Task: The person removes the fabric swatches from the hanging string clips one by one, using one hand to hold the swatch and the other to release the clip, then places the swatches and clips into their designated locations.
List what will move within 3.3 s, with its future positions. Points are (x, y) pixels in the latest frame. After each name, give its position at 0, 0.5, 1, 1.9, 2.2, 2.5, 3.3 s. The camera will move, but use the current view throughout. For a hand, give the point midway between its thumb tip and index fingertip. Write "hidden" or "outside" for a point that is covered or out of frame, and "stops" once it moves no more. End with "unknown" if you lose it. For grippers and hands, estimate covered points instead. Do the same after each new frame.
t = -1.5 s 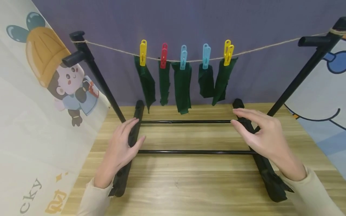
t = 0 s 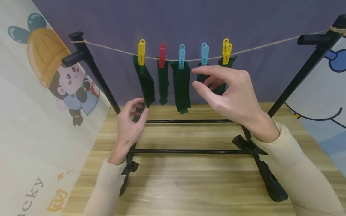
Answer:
yellow clothespin: (142, 52) (142, 52) (142, 52) (142, 52) (142, 52) (142, 57) (143, 60)
dark green fabric swatch: (145, 81) (145, 81) (145, 81) (145, 81) (150, 85) (149, 86) (149, 88)
left hand: (146, 105) (145, 96) (143, 89) (147, 73) (148, 72) (148, 73) (147, 79)
right hand: (196, 79) (180, 66) (162, 60) (139, 32) (138, 41) (137, 48) (140, 53)

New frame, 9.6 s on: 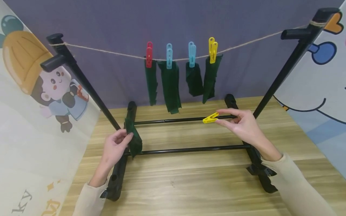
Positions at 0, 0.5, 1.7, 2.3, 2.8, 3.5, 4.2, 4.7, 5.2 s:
yellow clothespin: (211, 118) (216, 126) (220, 153) (225, 156) (226, 159) stops
dark green fabric swatch: (134, 137) (135, 144) (139, 163) (138, 168) (138, 168) (137, 170) stops
left hand: (132, 135) (134, 143) (139, 160) (138, 165) (139, 165) (136, 165) (138, 163) (140, 174) (143, 170)
right hand: (218, 117) (224, 126) (227, 153) (231, 156) (233, 161) stops

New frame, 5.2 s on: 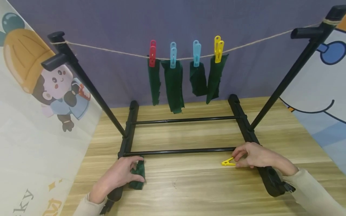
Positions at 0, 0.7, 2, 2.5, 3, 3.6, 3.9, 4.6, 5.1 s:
left hand: (145, 171) (147, 170) (152, 145) (155, 135) (154, 126) (154, 115) (152, 108) (149, 89) (152, 81)
right hand: (236, 164) (237, 163) (229, 131) (224, 121) (220, 109) (208, 92) (202, 77) (181, 52) (163, 36)

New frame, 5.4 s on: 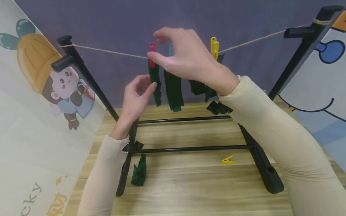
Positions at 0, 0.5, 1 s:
right hand: (150, 43) (149, 41) (152, 51)

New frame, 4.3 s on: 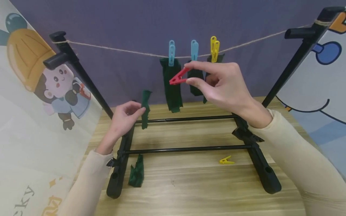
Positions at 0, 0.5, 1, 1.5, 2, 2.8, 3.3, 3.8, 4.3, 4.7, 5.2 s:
red clothespin: (179, 77) (186, 89) (195, 98) (197, 108) (204, 118) (210, 132) (213, 139) (218, 147) (228, 158) (229, 162) (229, 162)
narrow dark green fabric swatch: (145, 109) (146, 118) (153, 130) (150, 134) (147, 141) (148, 156) (148, 169) (147, 172) stops
left hand: (144, 108) (145, 115) (151, 128) (149, 132) (146, 138) (148, 155) (150, 166) (147, 169) (145, 166) (144, 165) (146, 162)
right hand: (188, 74) (193, 91) (203, 99) (205, 110) (208, 119) (217, 135) (218, 142) (226, 149) (234, 160) (237, 163) (233, 154)

